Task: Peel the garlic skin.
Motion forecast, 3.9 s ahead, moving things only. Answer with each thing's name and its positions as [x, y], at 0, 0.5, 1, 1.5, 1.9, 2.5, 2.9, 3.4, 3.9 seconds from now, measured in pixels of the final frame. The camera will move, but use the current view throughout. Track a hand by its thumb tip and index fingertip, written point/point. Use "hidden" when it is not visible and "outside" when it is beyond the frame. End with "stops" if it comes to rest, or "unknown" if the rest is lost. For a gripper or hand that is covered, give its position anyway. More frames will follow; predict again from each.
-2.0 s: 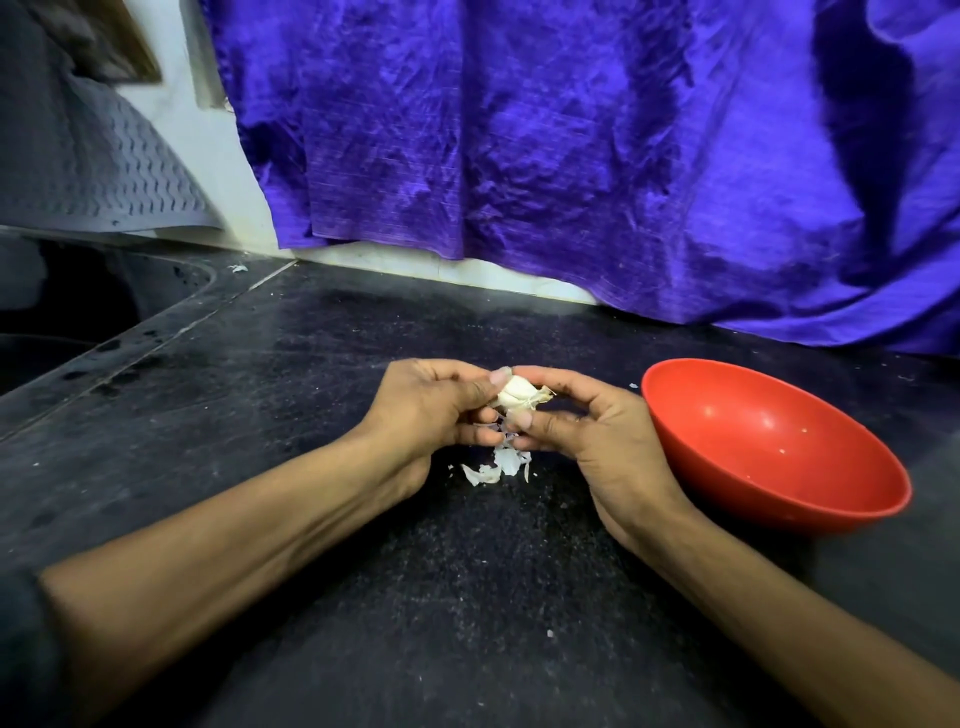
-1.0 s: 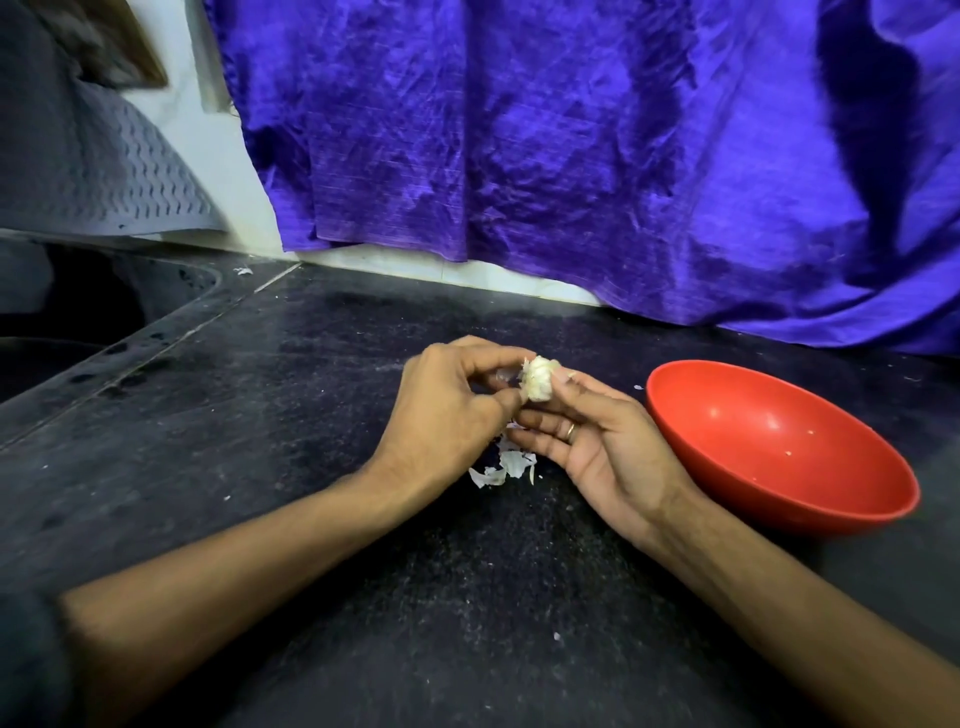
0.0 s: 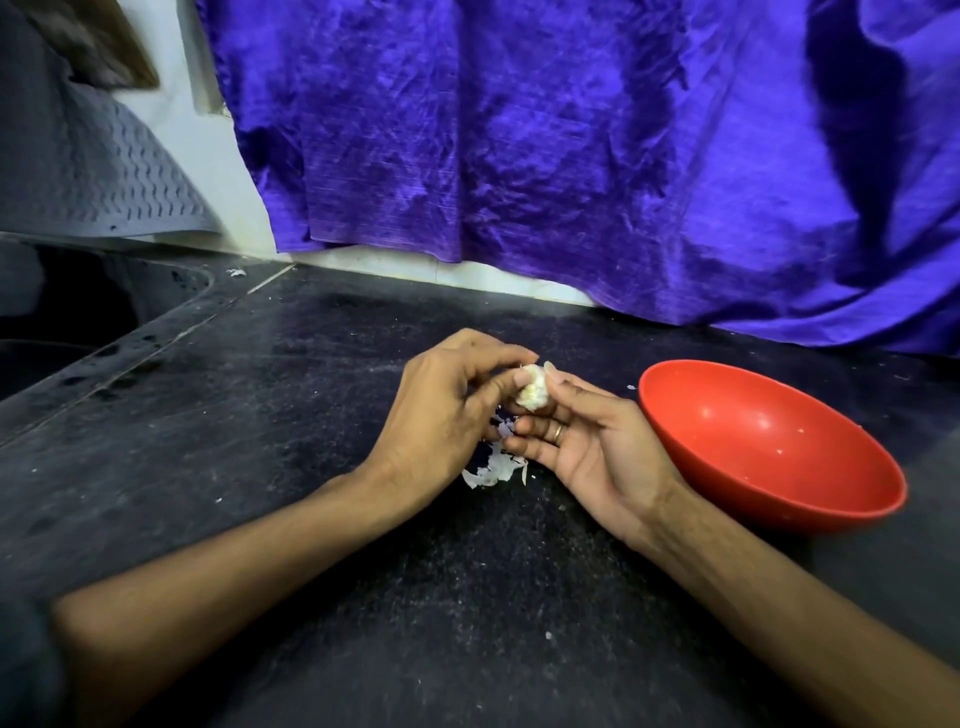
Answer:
white garlic bulb: [533, 387] [528, 385] [526, 385] [523, 386] [532, 386] [527, 394] [517, 396] [518, 407] [519, 394]
left hand: [524, 372]/[538, 352] [512, 362]/[512, 374] [521, 371]/[495, 323] [506, 370]/[471, 349] [513, 372]/[505, 374] [533, 377]/[513, 388] [507, 372]/[510, 400] [511, 390]/[508, 406] [502, 375]/[502, 390]
right hand: [541, 377]/[510, 375] [540, 376]/[507, 372] [530, 392]/[509, 363] [530, 390]/[511, 365] [530, 393]/[525, 364] [512, 412]/[515, 369] [514, 412]/[514, 376] [504, 432]/[510, 386] [511, 414]/[508, 371]

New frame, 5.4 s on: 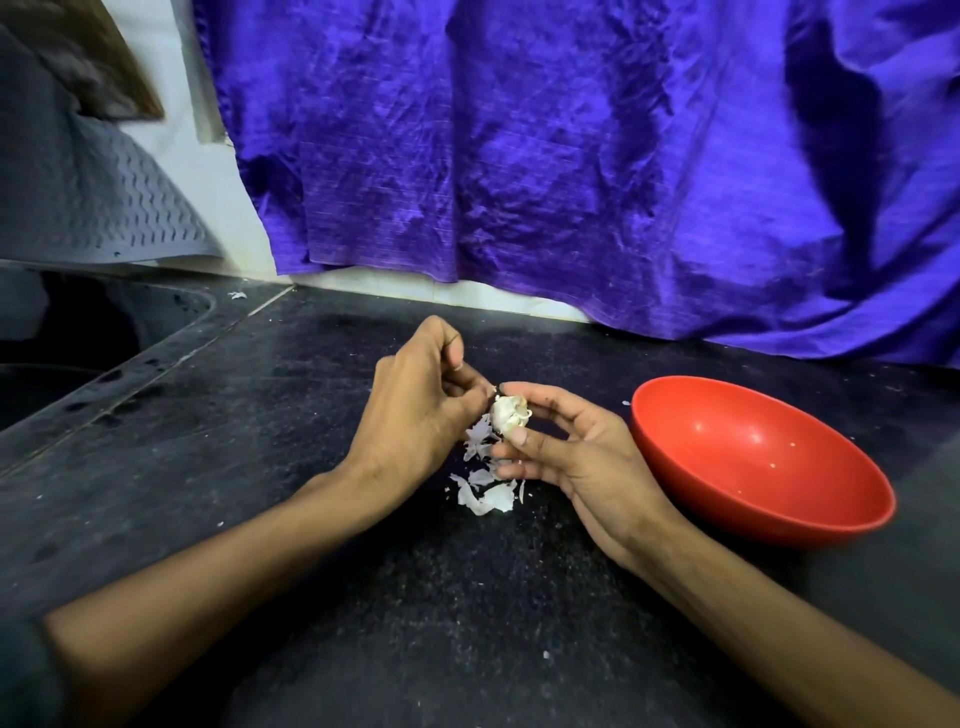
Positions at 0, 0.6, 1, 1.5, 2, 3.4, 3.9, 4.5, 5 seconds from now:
white garlic bulb: [510, 414] [519, 409] [513, 413] [510, 399] [508, 399] [497, 401] [501, 402] [490, 403] [515, 427]
garlic clove with a thin curled tail: hidden hidden hidden hidden hidden hidden hidden [529, 430] [542, 474]
left hand: [480, 388]/[456, 371] [508, 406]/[501, 401] [488, 399]/[465, 385] [471, 411]/[517, 388] [510, 421]/[523, 385] [514, 428]/[510, 391] [526, 428]/[507, 395] [510, 423]/[504, 387] [542, 458]/[519, 418]
right hand: [506, 437]/[501, 393] [516, 429]/[510, 388] [510, 433]/[507, 394] [527, 402]/[505, 390] [532, 412]/[520, 393] [524, 425]/[511, 402] [518, 428]/[512, 403] [520, 432]/[504, 422] [567, 422]/[532, 422]

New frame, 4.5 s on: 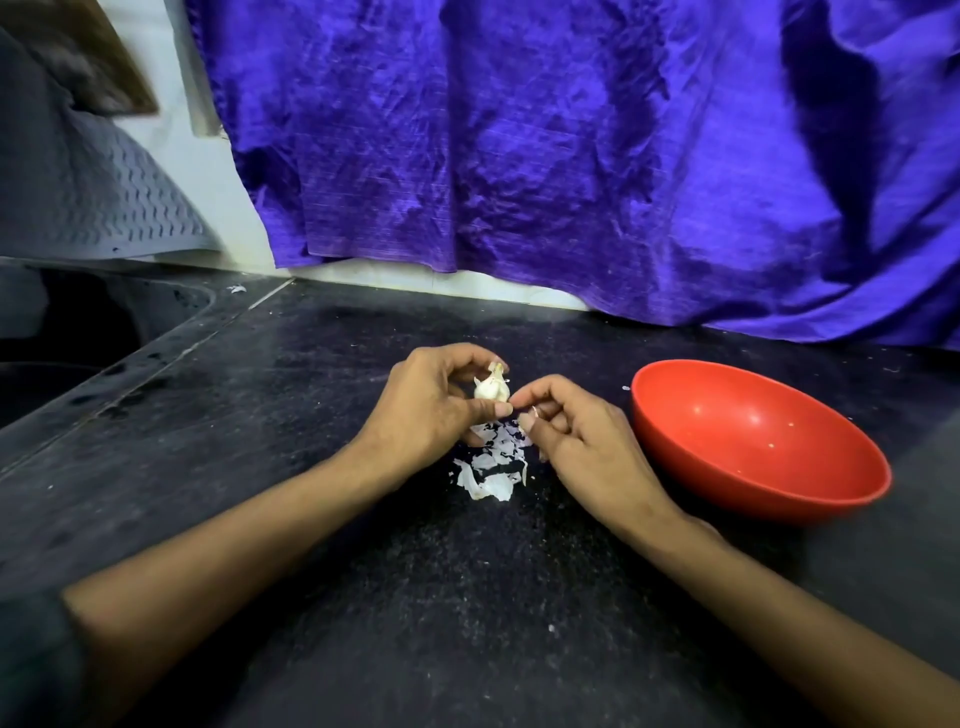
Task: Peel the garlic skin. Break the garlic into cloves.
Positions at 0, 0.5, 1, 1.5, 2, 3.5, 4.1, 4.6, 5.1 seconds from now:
white garlic bulb: [492, 389] [517, 412] [517, 433] [515, 447] [509, 455] [531, 454] [529, 449] [533, 455] [557, 434]
garlic clove with a thin curled tail: [531, 414] [553, 515] stops
left hand: [513, 409]/[506, 373] [545, 441]/[521, 403] [539, 479]/[524, 418] [540, 489]/[519, 440] [540, 497]/[507, 449] [519, 461]/[513, 454] [513, 438]/[517, 437] [506, 419]/[520, 442] [517, 422]/[506, 438]
right hand: [522, 417]/[506, 407] [568, 405]/[533, 406] [535, 459]/[507, 449] [532, 457]/[501, 432] [532, 467]/[496, 438] [518, 481]/[513, 471] [520, 470]/[509, 455] [535, 462]/[505, 449] [558, 440]/[537, 426]

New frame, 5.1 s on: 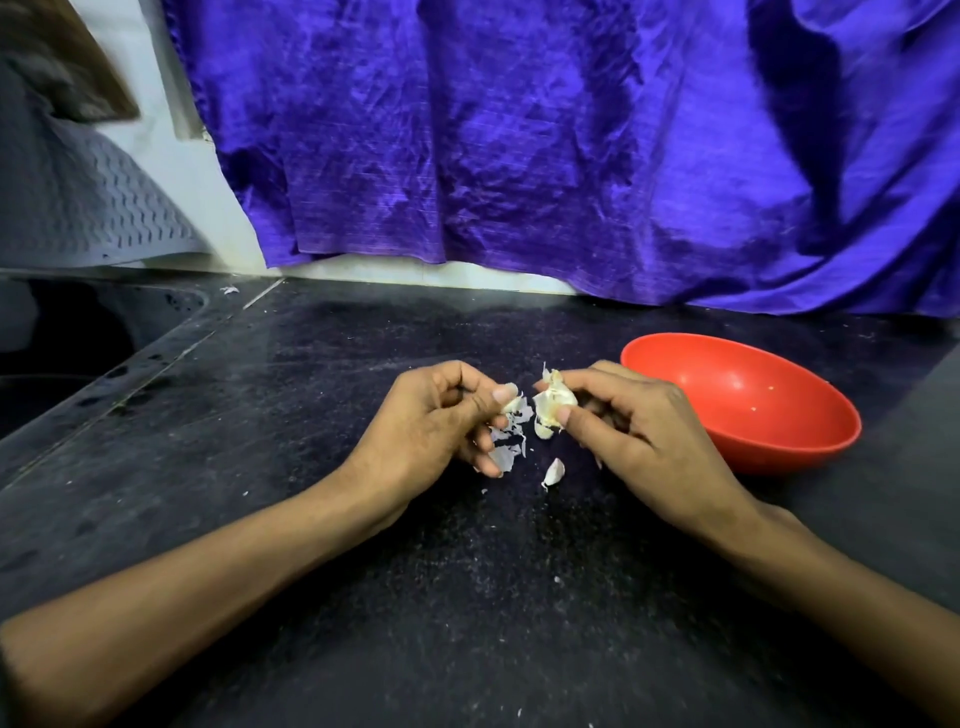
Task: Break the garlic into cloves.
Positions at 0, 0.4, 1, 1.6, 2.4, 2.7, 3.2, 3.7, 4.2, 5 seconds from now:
white garlic bulb: [554, 404] [568, 386] [529, 409] [524, 421] [514, 407] [515, 402] [514, 400] [521, 416] [530, 433] [512, 407]
small garlic clove: [511, 404] [543, 431] hidden hidden hidden hidden [548, 430] stops
left hand: [516, 394]/[506, 411] [537, 437]/[536, 446] [549, 435]/[531, 404] [563, 459]/[526, 415] [530, 448]/[507, 406] [528, 439]/[520, 400] [532, 436]/[524, 394] [541, 459]/[523, 415] [560, 481]/[528, 437] [527, 447]/[518, 404]
right hand: [554, 409]/[534, 399] [560, 390]/[546, 371] [546, 418]/[534, 403] [537, 438]/[520, 415] [549, 429]/[532, 386] [553, 429]/[546, 419] [555, 419]/[544, 429] [553, 401]/[532, 398] [538, 447]/[525, 433] [547, 419]/[549, 417]

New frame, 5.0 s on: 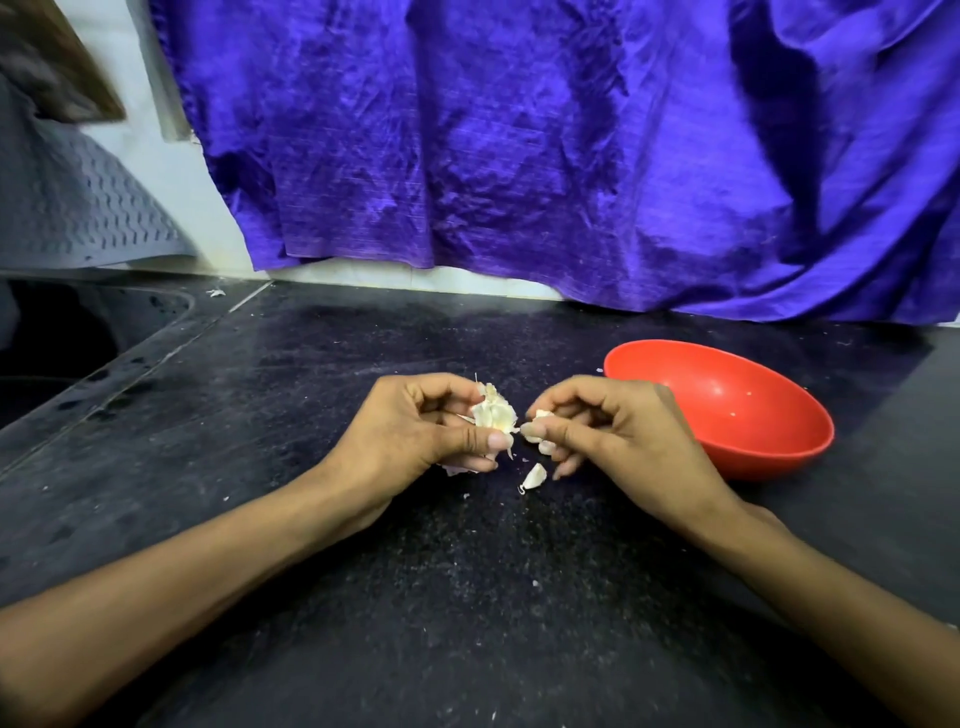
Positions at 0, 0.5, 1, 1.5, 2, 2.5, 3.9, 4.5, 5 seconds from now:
white garlic bulb: [494, 413] [504, 425] [513, 442] [511, 429] [509, 428] [508, 421] [484, 401] [495, 405] [516, 414]
plump white garlic clove: hidden hidden hidden hidden hidden hidden [546, 434] [527, 476] [527, 476]
left hand: [507, 452]/[500, 409] [515, 468]/[498, 421] [527, 492]/[505, 446] [519, 475]/[505, 431] [516, 469]/[502, 429] [511, 460]/[504, 422] [495, 434]/[500, 392] [498, 437]/[498, 395] [502, 428]/[514, 413]
right hand: [528, 425]/[529, 423] [525, 428]/[512, 417] [522, 456]/[508, 433] [524, 442]/[506, 432] [522, 440]/[498, 431] [520, 428]/[482, 413] [534, 429]/[524, 434] [546, 398]/[525, 388] [521, 442]/[517, 409]

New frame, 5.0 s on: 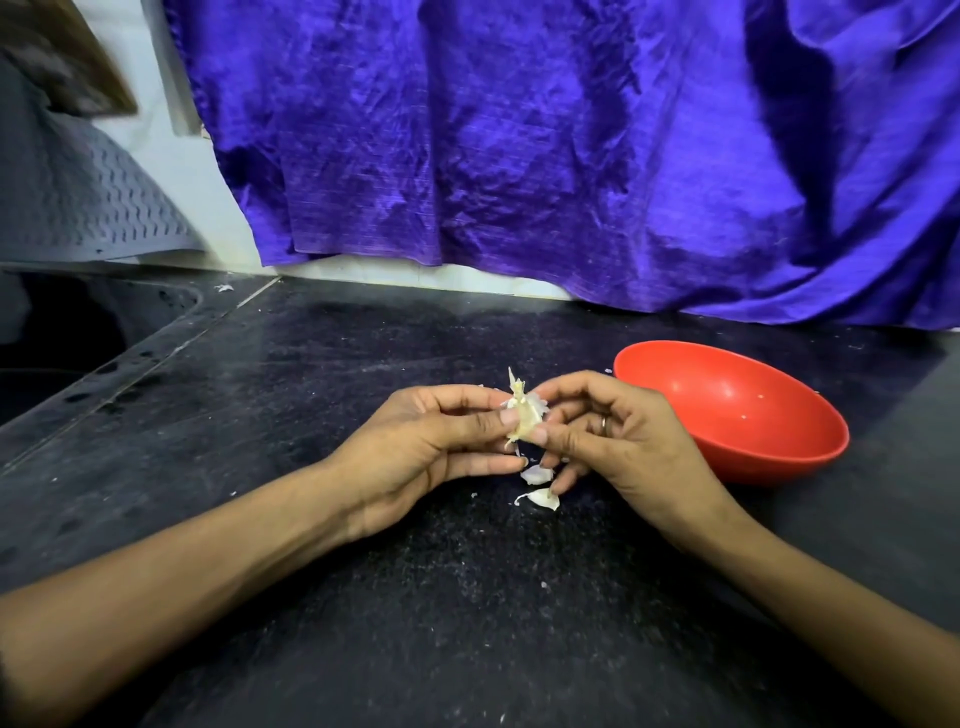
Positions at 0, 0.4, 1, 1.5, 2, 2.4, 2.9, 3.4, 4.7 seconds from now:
white garlic bulb: [525, 413] [532, 418] [522, 412] [522, 417] [522, 427] [526, 411] [536, 425] [527, 429] [561, 394]
left hand: [512, 427]/[523, 412] [523, 418]/[541, 421] [512, 417]/[526, 422] [517, 425]/[517, 424] [517, 446]/[515, 441] [519, 424]/[518, 419] [518, 438]/[526, 430] [510, 438]/[526, 445] [520, 411]/[506, 431]
right hand: [531, 441]/[526, 408] [524, 451]/[529, 413] [531, 443]/[520, 413] [525, 445]/[515, 425] [528, 460]/[516, 431] [528, 445]/[524, 422] [523, 455]/[544, 435] [515, 463]/[534, 439] [539, 415]/[540, 394]

